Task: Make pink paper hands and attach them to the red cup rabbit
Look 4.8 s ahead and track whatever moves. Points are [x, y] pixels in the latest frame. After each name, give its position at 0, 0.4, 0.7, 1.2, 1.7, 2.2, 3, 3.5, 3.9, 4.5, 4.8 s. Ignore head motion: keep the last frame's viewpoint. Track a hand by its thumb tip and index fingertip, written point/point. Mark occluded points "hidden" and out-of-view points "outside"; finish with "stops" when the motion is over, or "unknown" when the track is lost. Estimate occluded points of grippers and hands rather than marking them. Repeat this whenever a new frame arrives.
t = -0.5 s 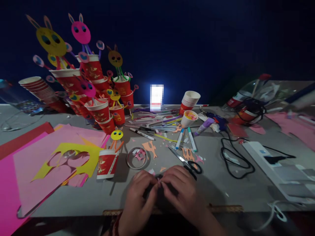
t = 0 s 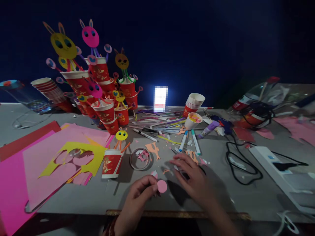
red cup rabbit with yellow face: [112, 163] [112, 163] [112, 163] [119, 169] [143, 151] [136, 147] [117, 153] [111, 152] stops
small pink paper circle: [162, 187] [159, 188] [160, 171] [158, 163] [176, 146] [177, 141] [161, 153] [150, 161] stops
left hand: [157, 184]/[156, 193] [156, 186]/[155, 196] [107, 162]/[100, 154] [120, 168]/[110, 151] [146, 152]/[141, 139] [138, 147]/[131, 135] [122, 158]/[120, 146] [140, 170]/[144, 168] [139, 170]/[143, 169] [141, 170]/[145, 166] [140, 171]/[144, 163]
right hand: [177, 168]/[171, 166] [161, 185]/[161, 189] [161, 172]/[161, 175] [158, 163]/[159, 164] [176, 143]/[175, 144] [176, 140]/[175, 139] [163, 152]/[162, 152] [151, 160]/[149, 157] [149, 160]/[148, 155] [186, 143]/[179, 143] [187, 144]/[182, 143]

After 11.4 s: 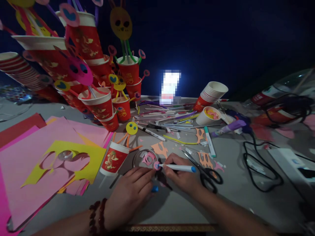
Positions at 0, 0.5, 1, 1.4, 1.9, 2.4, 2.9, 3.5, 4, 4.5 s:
white marker with blue ends: [178, 167] [179, 168] [178, 169] [177, 170] [176, 168] [177, 168] [178, 169] [178, 167] [187, 184] [185, 197]
blue marker cap: [155, 189] [155, 189] [155, 189] [155, 189] [154, 189] [155, 189] [155, 189] [154, 189] [153, 185] [160, 207]
left hand: [155, 189]/[154, 186] [155, 189]/[154, 186] [155, 189]/[154, 185] [155, 190]/[154, 186] [155, 189]/[154, 185] [154, 189]/[153, 187] [155, 189]/[154, 185] [154, 189]/[154, 186] [152, 187]/[156, 178] [159, 207]/[161, 194]
right hand: [166, 166]/[167, 171] [166, 165]/[167, 170] [165, 167]/[165, 172] [164, 167]/[165, 171] [163, 166]/[163, 170] [164, 166]/[165, 171] [165, 167]/[165, 172] [166, 165]/[167, 170] [169, 184]/[170, 185] [172, 206]/[147, 194]

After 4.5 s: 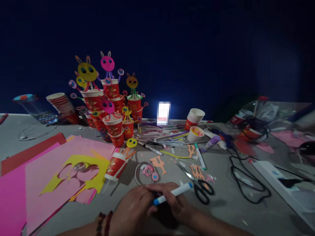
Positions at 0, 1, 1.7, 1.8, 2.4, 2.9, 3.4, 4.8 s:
red cup rabbit with yellow face: [116, 167] [116, 167] [116, 167] [116, 166] [132, 179] [144, 181] [145, 181] [147, 182]
small pink paper circle: [155, 176] [156, 177] [161, 175] [162, 172] [171, 171] [174, 167] [174, 166] [176, 167]
left hand: [156, 205]/[158, 196] [141, 189]/[147, 184] [125, 175]/[126, 166] [115, 167]/[109, 156] [135, 185]/[124, 166] [149, 186]/[136, 168] [150, 185]/[137, 167] [151, 186]/[138, 168]
right hand: [164, 193]/[146, 191] [163, 175]/[162, 174] [163, 171]/[165, 175] [164, 171]/[166, 173] [175, 170]/[175, 171] [178, 166]/[179, 172] [178, 165]/[178, 170] [175, 166]/[176, 168]

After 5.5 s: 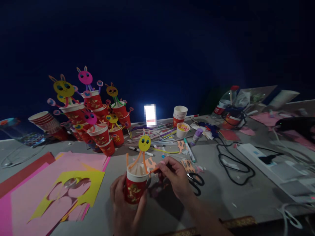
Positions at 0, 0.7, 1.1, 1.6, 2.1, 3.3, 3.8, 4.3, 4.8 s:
red cup rabbit with yellow face: [136, 187] [135, 188] [134, 188] [109, 187] [112, 185] stops
small pink paper circle: [162, 164] [161, 165] [160, 167] [131, 163] [131, 165] [134, 167] stops
small pink paper circle: [156, 191] [156, 191] [156, 191] [156, 191] [155, 193] [155, 195] [155, 197] [155, 199] [155, 203]
left hand: [141, 188]/[125, 174] [141, 189]/[124, 175] [139, 190]/[123, 175] [115, 189]/[101, 177] [118, 188]/[104, 177] [152, 197]/[154, 203] [151, 198]/[153, 205] [151, 199]/[152, 207] [152, 199]/[152, 210]
right hand: [159, 163]/[162, 171] [158, 165]/[161, 170] [158, 165]/[158, 161] [158, 181]/[155, 180] [159, 194]/[153, 190] [158, 194]/[155, 196] [156, 198]/[153, 200] [156, 200]/[154, 203] [157, 200]/[154, 204]

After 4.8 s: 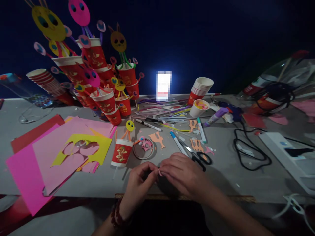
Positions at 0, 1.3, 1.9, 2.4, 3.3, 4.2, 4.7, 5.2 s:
small pink paper circle: [159, 172] [160, 169] [160, 173] [157, 175] [160, 164] [156, 167] [156, 165] [156, 152]
left hand: [158, 169]/[157, 177] [153, 171]/[158, 174] [156, 167]/[155, 177] [155, 168]/[153, 176] [148, 164]/[152, 173] [153, 167]/[152, 171] [152, 164]/[152, 168] [147, 165]/[151, 158]
right hand: [164, 172]/[160, 174] [162, 172]/[162, 169] [162, 175]/[159, 174] [177, 182]/[167, 177] [163, 165]/[165, 166] [157, 169]/[161, 172] [156, 166]/[161, 169] [156, 149]/[159, 153]

